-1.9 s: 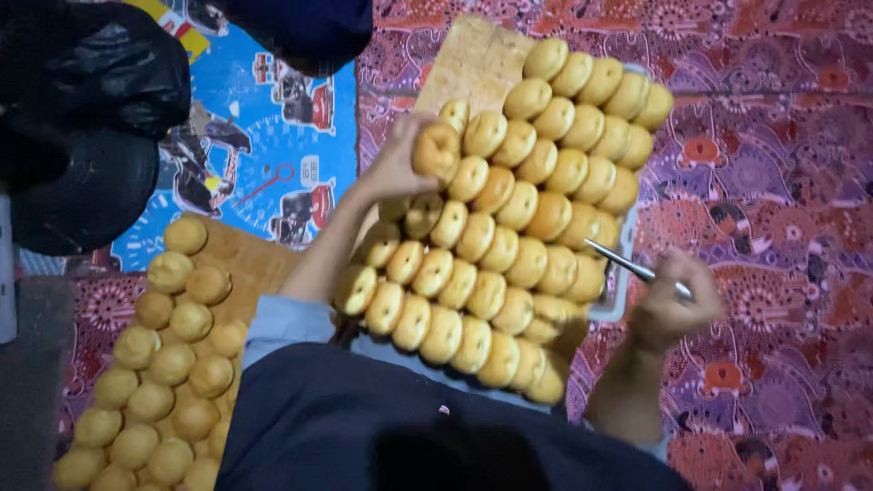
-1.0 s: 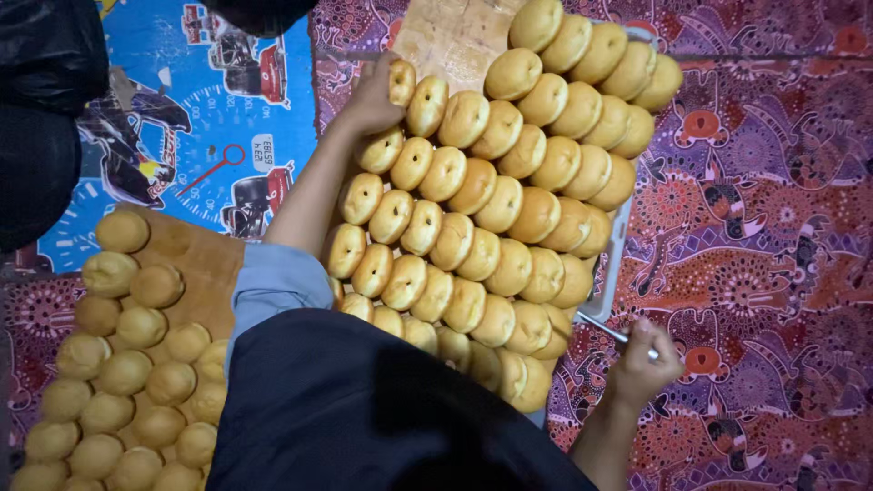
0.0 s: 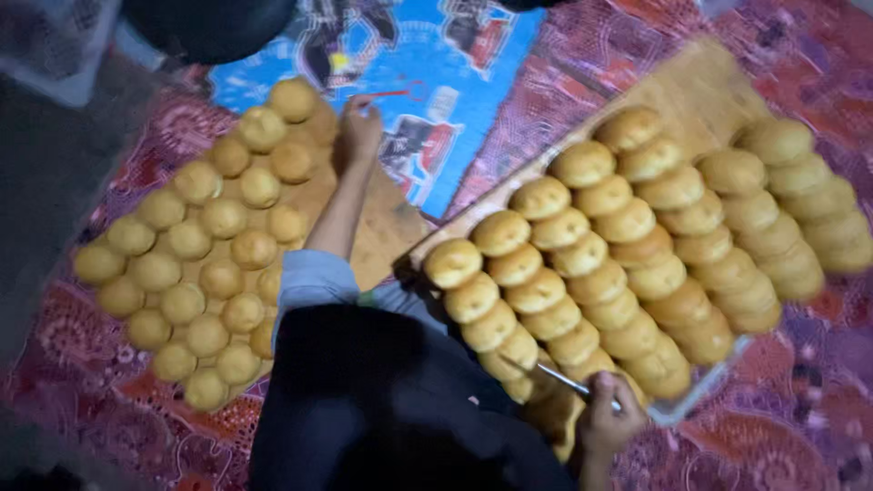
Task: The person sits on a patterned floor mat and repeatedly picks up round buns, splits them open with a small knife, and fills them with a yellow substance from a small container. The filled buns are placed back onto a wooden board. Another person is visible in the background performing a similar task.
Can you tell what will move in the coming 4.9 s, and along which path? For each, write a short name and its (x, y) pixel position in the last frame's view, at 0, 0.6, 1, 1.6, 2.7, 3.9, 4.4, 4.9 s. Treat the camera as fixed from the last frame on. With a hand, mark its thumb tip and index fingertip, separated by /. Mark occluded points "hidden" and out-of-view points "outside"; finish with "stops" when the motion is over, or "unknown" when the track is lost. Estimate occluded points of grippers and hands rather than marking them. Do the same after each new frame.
small metal knife: (576, 386) (516, 310) (571, 341) outside hidden (601, 460) (608, 475) (616, 490)
round golden bun: (293, 98) (354, 97) (532, 305) outside outside (559, 468) (566, 480) (567, 487)
left hand: (376, 107)/(368, 97) (357, 118)/(330, 92) (519, 272)/(532, 246) (583, 442)/(592, 414) (587, 443)/(607, 423) (559, 407)/(574, 389) (560, 414)/(578, 395) (558, 438)/(572, 402)
right hand: (606, 373)/(592, 381) (550, 303)/(543, 309) (583, 357)/(588, 362) outside (622, 476)/(614, 481) (596, 441)/(592, 445) (621, 470)/(612, 475) (616, 475)/(608, 484)

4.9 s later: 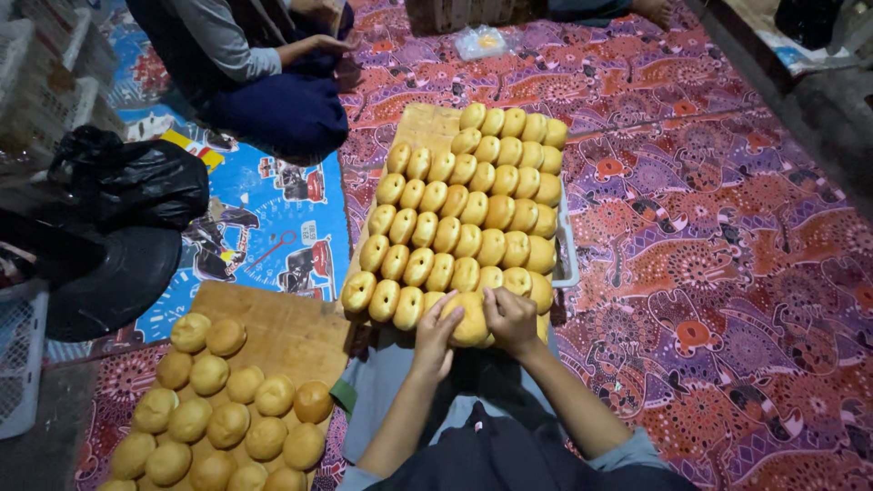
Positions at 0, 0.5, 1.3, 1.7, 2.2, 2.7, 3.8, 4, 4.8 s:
small metal knife: (497, 302) (500, 300) (632, 322) (601, 313) (529, 324) (535, 341) (532, 342) (531, 339) (509, 326)
round golden bun: (468, 319) (459, 305) (447, 130) (440, 137) stops
round darker brown bun: (312, 401) (312, 401) (312, 401) (312, 401) (312, 401) (321, 397) (332, 392) (334, 386) (430, 321)
left hand: (460, 312)/(459, 293) (481, 333)/(453, 276) (445, 164)/(442, 129) (344, 195)/(335, 188) (313, 393)/(283, 398) (335, 391)/(300, 393) (343, 382)/(323, 373) (350, 381)/(315, 365) (430, 341)/(388, 296)
right hand: (486, 290)/(491, 303) (515, 287)/(519, 290) (654, 309)/(647, 318) (621, 298)/(613, 312) (547, 307)/(541, 314) (554, 321)/(548, 330) (549, 322)/(546, 332) (549, 320)/(546, 331) (529, 315)/(525, 319)

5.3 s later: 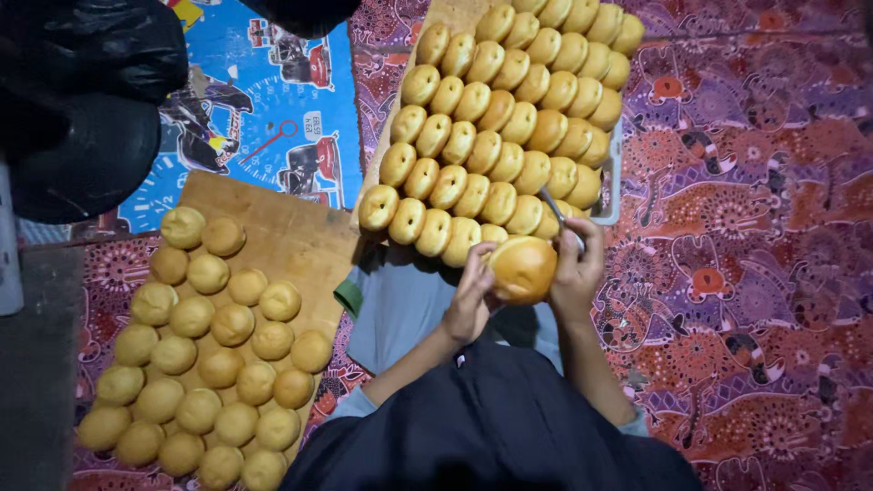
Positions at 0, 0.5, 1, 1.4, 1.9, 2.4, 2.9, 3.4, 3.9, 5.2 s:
small metal knife: (558, 215) (523, 279) (506, 256) (515, 257) (515, 260) (475, 288) (493, 275) (518, 267) (525, 265) (528, 263)
round darker brown bun: (521, 269) (451, 223) (450, 222) (465, 227) (472, 228) (466, 225) (451, 226) (433, 240) (438, 239) (448, 239)
left hand: (491, 276)/(496, 248) (431, 225)/(443, 203) (444, 237)/(405, 198) (460, 250)/(423, 208) (461, 239)/(435, 202) (475, 240)/(443, 202) (447, 230)/(423, 197) (409, 224)/(404, 217) (415, 222)/(414, 206) (428, 224)/(430, 206)
right hand: (566, 231)/(567, 222) (549, 263)/(540, 270) (524, 250)/(518, 255) (533, 250)/(520, 254) (556, 241)/(537, 256) (496, 258)/(484, 253) (522, 252)/(508, 266) (553, 251)/(537, 263) (562, 250)/(547, 261) (566, 250)/(550, 261)

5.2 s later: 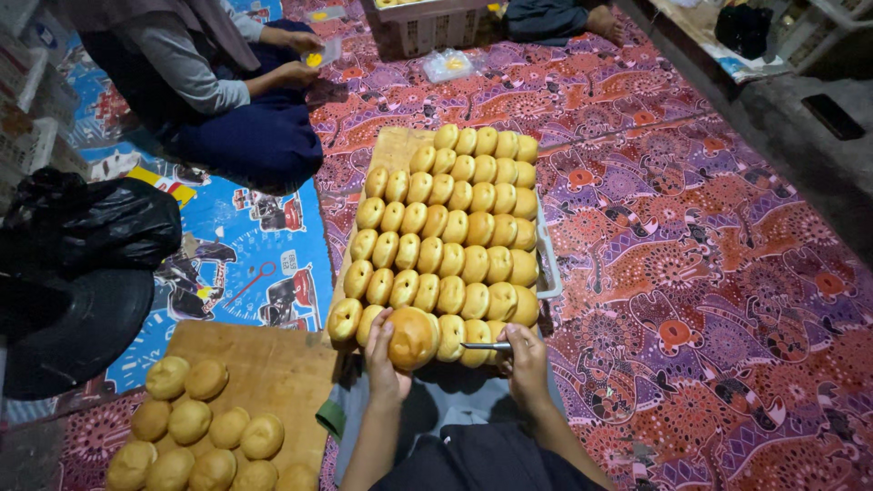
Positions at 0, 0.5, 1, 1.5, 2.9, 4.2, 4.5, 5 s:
small metal knife: (484, 346) (491, 322) (469, 333) (474, 340) hidden hidden (493, 348) (496, 350)
round darker brown bun: (409, 337) (429, 316) (431, 319) (447, 334) (459, 343) (461, 348) (461, 341) (456, 351)
left hand: (388, 327)/(390, 311) (407, 301)/(416, 285) (412, 305)/(417, 286) (438, 317)/(443, 299) (453, 322)/(458, 308) (457, 325)/(463, 312) (448, 321)/(452, 308) (442, 324)/(451, 315)
right hand: (513, 328)/(502, 341) (503, 322)/(504, 322) (481, 333)/(490, 338) (482, 330)/(493, 340) (476, 326)/(482, 337) (482, 333)/(487, 343) (505, 337)/(506, 346) (476, 335)/(480, 346)

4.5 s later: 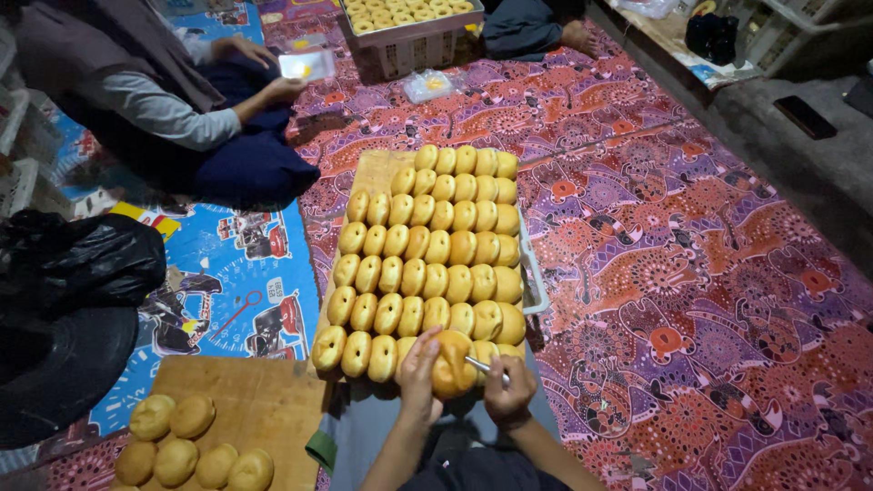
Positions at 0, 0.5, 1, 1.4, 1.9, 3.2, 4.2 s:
small metal knife: (484, 368) (487, 370) (489, 372) (472, 377) (483, 378) (468, 374) (478, 368)
right hand: (496, 356)/(497, 365) (466, 357)/(471, 367) (477, 353)/(477, 364) (470, 357)/(475, 370) (482, 359)/(482, 367) (465, 355)/(465, 368) (469, 349)/(468, 355)

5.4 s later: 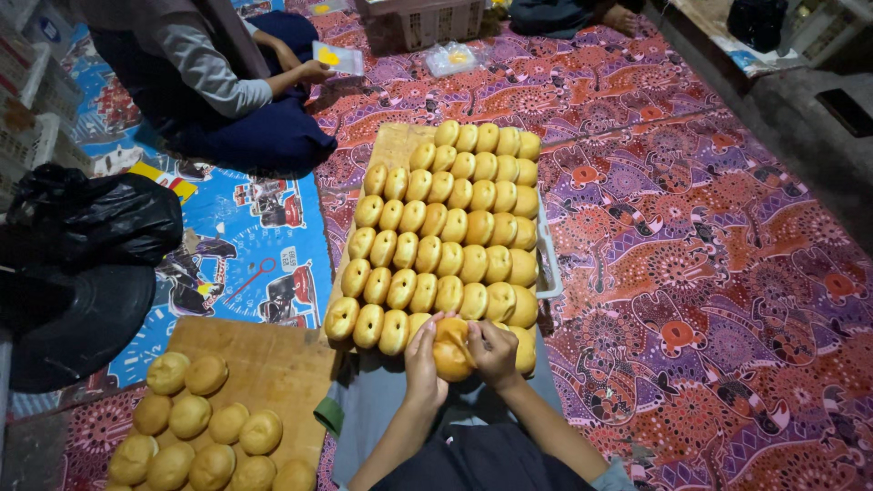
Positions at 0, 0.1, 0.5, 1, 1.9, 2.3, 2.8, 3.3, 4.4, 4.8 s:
small metal knife: hidden hidden (485, 346) (517, 325) (570, 292) (580, 289) (583, 288) (481, 274) (442, 341) (482, 349)
round darker brown bun: (453, 348) (454, 347) (455, 345) (463, 350) (430, 238) (398, 146) (403, 157) stops
round golden bun: (229, 421) (229, 421) (229, 421) (229, 421) (229, 421) (229, 421) (229, 421) (229, 421) (408, 334) (457, 350)
left hand: (428, 325)/(443, 313) (429, 324)/(444, 314) (429, 323)/(444, 313) (441, 326)/(453, 316) (443, 263)/(427, 212) (403, 160)/(400, 129) (377, 159)/(371, 130) (195, 418)/(195, 417) (389, 320)/(389, 308) (454, 326)/(457, 320)
right hand: (470, 323)/(470, 328) (470, 322)/(470, 329) (483, 325)/(482, 333) (479, 324)/(480, 331) (590, 276)/(582, 288) (598, 276)/(587, 284) (602, 271)/(594, 280) (491, 251)/(492, 270) (445, 340)/(452, 339) (482, 326)/(487, 341)

